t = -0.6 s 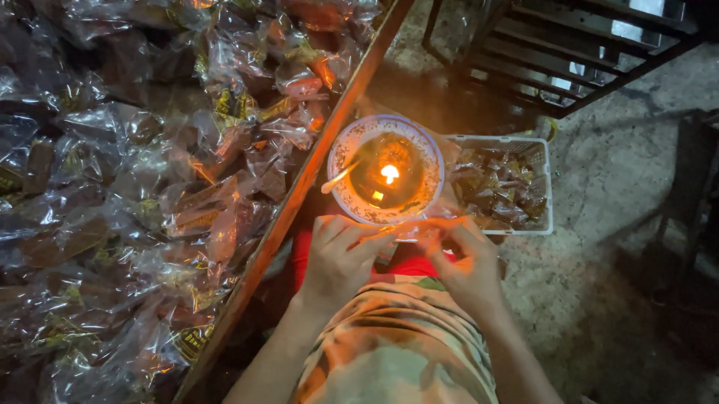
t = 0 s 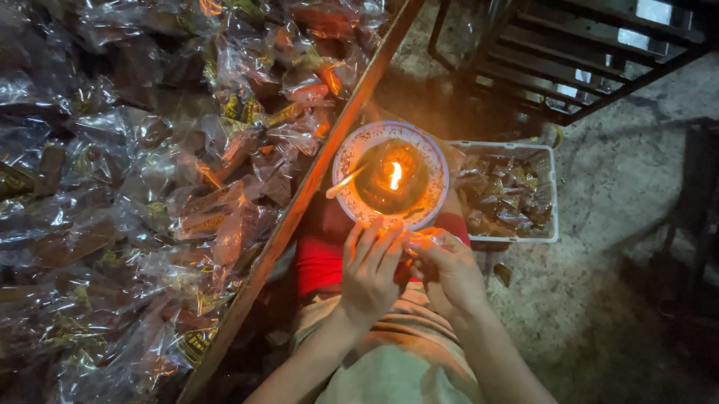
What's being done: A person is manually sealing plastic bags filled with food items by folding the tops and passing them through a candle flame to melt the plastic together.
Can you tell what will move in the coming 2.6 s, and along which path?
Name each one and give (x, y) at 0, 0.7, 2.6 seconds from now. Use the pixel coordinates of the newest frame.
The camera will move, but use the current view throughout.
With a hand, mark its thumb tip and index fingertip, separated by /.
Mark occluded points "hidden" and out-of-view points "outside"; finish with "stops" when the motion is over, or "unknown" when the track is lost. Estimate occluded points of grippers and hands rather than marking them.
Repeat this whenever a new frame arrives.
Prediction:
clear plastic bag of brown food: (402, 249) (389, 217) hidden
left hand: (415, 259)/(405, 233) (397, 211)/(388, 231) (191, 105)/(186, 108)
right hand: (413, 243)/(433, 252) (467, 232)/(478, 249) outside

